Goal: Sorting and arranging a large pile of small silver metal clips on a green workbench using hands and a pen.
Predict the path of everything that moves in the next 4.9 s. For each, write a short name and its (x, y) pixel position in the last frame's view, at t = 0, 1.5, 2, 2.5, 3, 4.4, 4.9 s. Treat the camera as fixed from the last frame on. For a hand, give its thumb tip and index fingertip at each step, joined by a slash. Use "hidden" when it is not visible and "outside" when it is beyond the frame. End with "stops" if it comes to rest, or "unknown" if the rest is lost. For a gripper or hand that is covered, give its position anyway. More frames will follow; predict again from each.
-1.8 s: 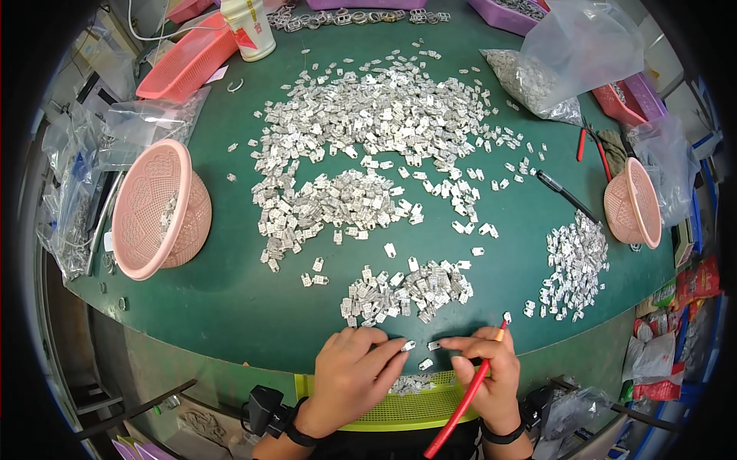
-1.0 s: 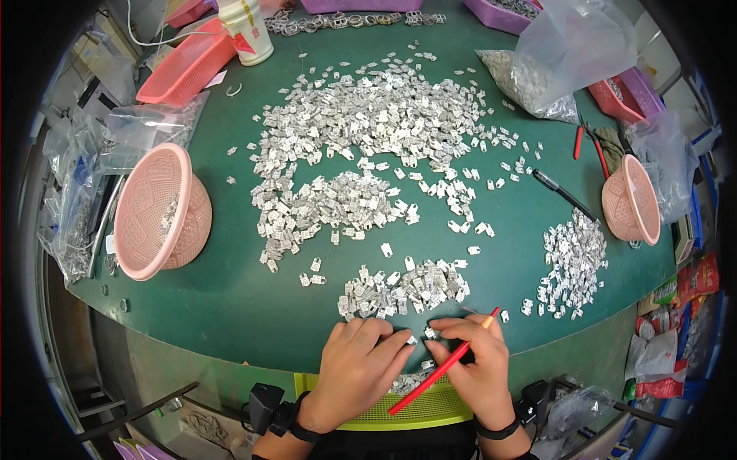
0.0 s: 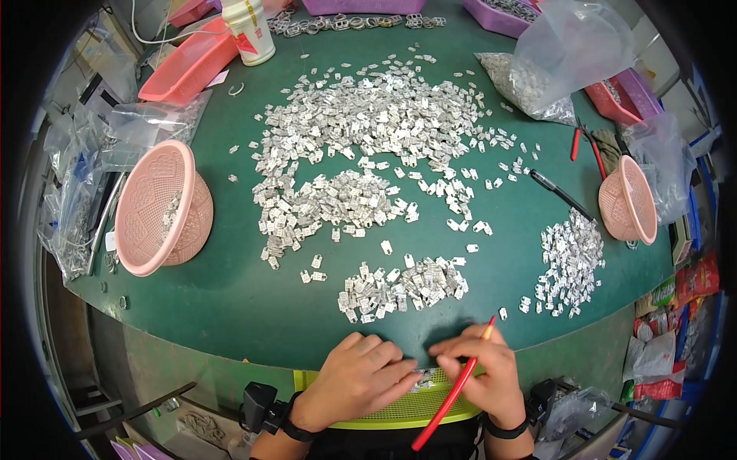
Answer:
red pen: (457, 386) (519, 380) (515, 371) (512, 373) (492, 391) (525, 369) (532, 365)
left hand: (410, 377)/(413, 363) (436, 360)/(439, 342) (430, 356)/(430, 345) (429, 354)/(428, 347) (418, 367)/(420, 365) (439, 354)/(447, 344) (415, 354)/(415, 347)
right hand: (436, 360)/(440, 354) (497, 364)/(480, 345) (453, 347)/(470, 347) (447, 347)/(465, 350) (460, 361)/(464, 352) (472, 347)/(489, 350) (508, 327)/(506, 311)

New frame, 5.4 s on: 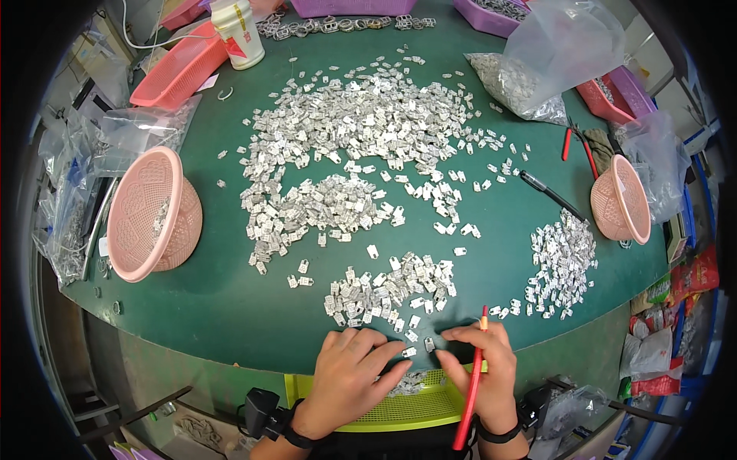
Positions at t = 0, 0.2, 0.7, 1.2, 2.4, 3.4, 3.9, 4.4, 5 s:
red pen: (474, 379) (457, 382) (463, 393) (471, 400) (448, 369) (463, 351) (444, 393) (434, 383) (453, 401)
left hand: (403, 365)/(401, 354) (403, 363)/(404, 356) (389, 375)/(394, 367) (405, 385)/(410, 369) (394, 370)/(398, 362) (391, 350)/(397, 324) (394, 363)/(398, 351) (391, 367)/(394, 361) (378, 369)/(384, 361)
right hand: (438, 354)/(451, 337) (427, 357)/(440, 347) (440, 365)/(452, 365) (433, 371)/(429, 359) (435, 356)/(440, 355) (449, 321)/(455, 293) (429, 368)/(432, 363) (427, 369)/(425, 362) (434, 375)/(444, 372)

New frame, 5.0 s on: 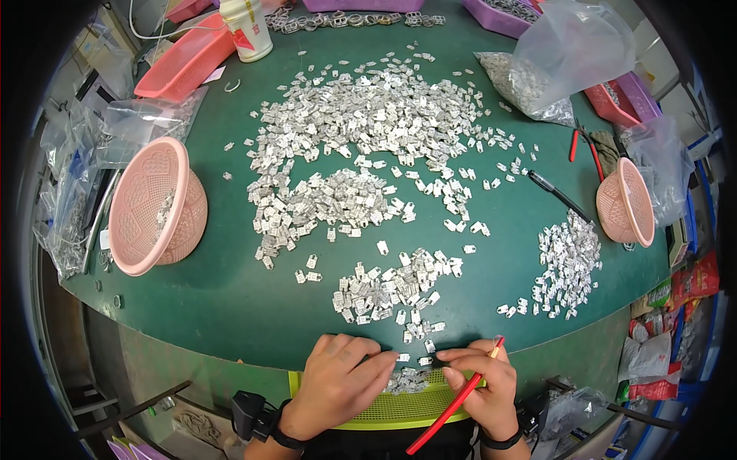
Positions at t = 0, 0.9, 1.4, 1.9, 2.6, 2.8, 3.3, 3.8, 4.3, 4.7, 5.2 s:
red pen: (458, 399) (432, 387) (428, 387) (445, 402) (439, 376) (453, 385) (444, 375) (439, 399) (493, 382) (484, 387) (465, 403)
left hand: (384, 367)/(391, 359) (405, 355)/(400, 348) (386, 365)/(389, 362) (389, 368)/(395, 353) (397, 354)/(397, 339) (398, 357)/(398, 346) (392, 364)/(394, 361) (393, 375)/(393, 363) (408, 357)/(407, 350) stops
right hand: (440, 374)/(450, 370) (420, 369)/(428, 360) (426, 372)/(424, 366) (426, 377)/(437, 368) (431, 359)/(437, 359) (444, 363)/(453, 362) (437, 358)/(446, 360) (425, 380)/(435, 374) (437, 353)/(452, 347) (424, 358)/(441, 358) (436, 363)/(439, 354)

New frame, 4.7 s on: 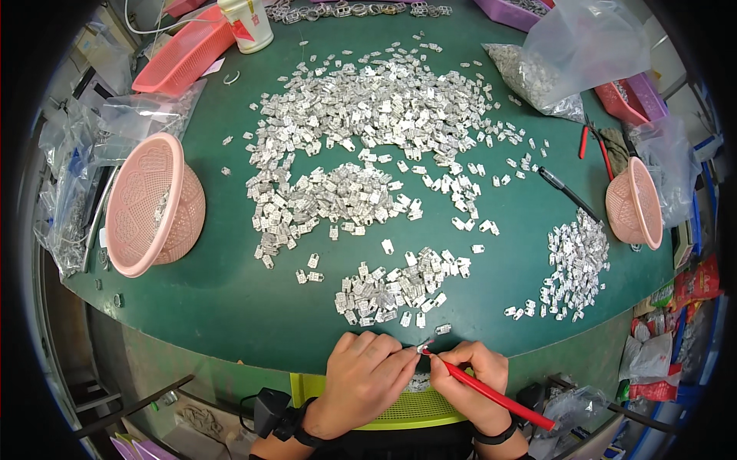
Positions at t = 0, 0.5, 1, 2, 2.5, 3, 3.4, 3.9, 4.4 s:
red pen: (488, 391) (469, 405) (473, 397) (497, 382) (488, 391) (475, 407) (529, 393) (462, 396) (470, 399)
small silver clip: hidden hidden (414, 334) (419, 347) (423, 350) (453, 345) (477, 339) (505, 331) (505, 331)
left hand: (410, 361)/(412, 353) (411, 361)/(410, 351) (411, 359)/(414, 341) (413, 357)/(412, 346) (400, 361)/(417, 346) (405, 364)/(410, 353) (405, 352)/(407, 344) (401, 348)/(396, 339) (390, 369)/(390, 365)
right hand: (428, 360)/(446, 360) (440, 364)/(444, 356) (445, 352)/(446, 343) (432, 356)/(450, 352) (428, 361)/(444, 361) (425, 370)/(424, 359) (509, 340)/(505, 331) (433, 363)/(434, 351) (444, 365)/(449, 364)

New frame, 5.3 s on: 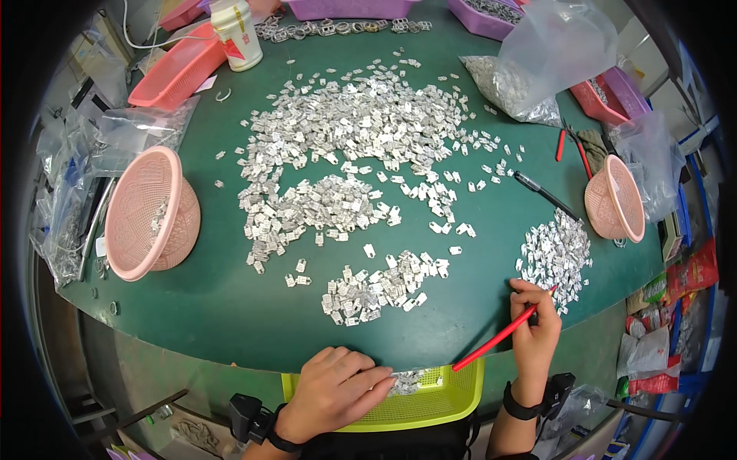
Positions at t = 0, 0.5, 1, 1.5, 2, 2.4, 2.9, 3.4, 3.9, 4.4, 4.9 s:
red pen: (507, 331) (435, 381) (410, 377) (404, 378) (431, 389) (418, 388) (419, 398) (415, 372) (443, 394) (508, 393) (468, 385)
small silver clip: hidden hidden hidden (364, 333) (364, 333) (364, 333) (369, 339) (372, 343) (371, 344) (391, 354) (391, 355)
left hand: (387, 383)/(387, 372) (388, 370)/(389, 350) (380, 364)/(382, 355) (366, 373)/(368, 365) (377, 368)/(377, 361) (361, 360)/(358, 349) (365, 354)/(361, 341) (364, 362)/(368, 355) (361, 356)/(360, 347) (385, 366)/(380, 356) (386, 366)/(386, 354)
right hand: (514, 301)/(516, 301) (425, 354)/(422, 344) (408, 363)/(406, 357) (408, 366)/(400, 360) (423, 370)/(427, 367) (404, 369)/(413, 361) (410, 377)/(417, 374) (413, 359)/(412, 357) (414, 369)/(438, 363) (445, 362)/(442, 349) (405, 366)/(423, 362)

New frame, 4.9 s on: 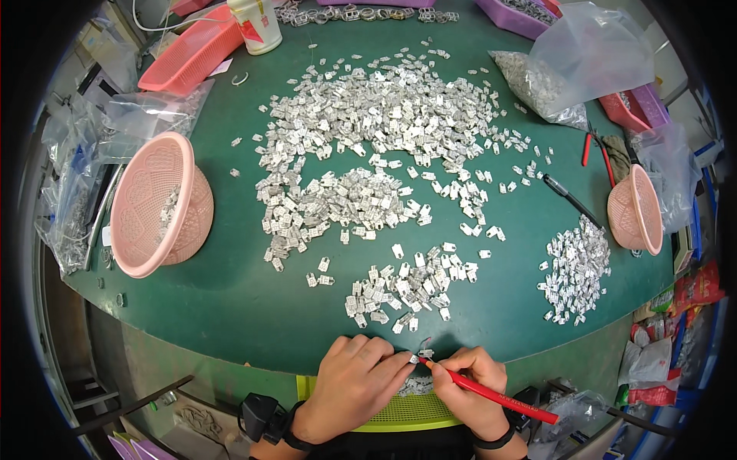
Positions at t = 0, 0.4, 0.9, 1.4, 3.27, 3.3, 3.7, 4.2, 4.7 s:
red pen: (488, 392) (496, 390) (514, 396) (482, 396) (457, 390) (455, 391) (448, 389) (445, 384) (442, 380)
small silver clip: (413, 359) (413, 360) (483, 336) (533, 310) stops
left hand: (406, 369)/(407, 357) (406, 371)/(408, 357) (385, 370)/(390, 357) (410, 365)/(413, 352) (411, 371)/(412, 366) (410, 373)/(412, 368) (407, 379)/(407, 359) (389, 337)/(386, 328) (401, 358)/(398, 342)
right hand: (426, 370)/(445, 367) (435, 370)/(453, 372) (488, 361)/(483, 350) (447, 359)/(453, 351) (448, 368)/(462, 374) (447, 369)/(457, 376) (432, 364)/(440, 363) stops

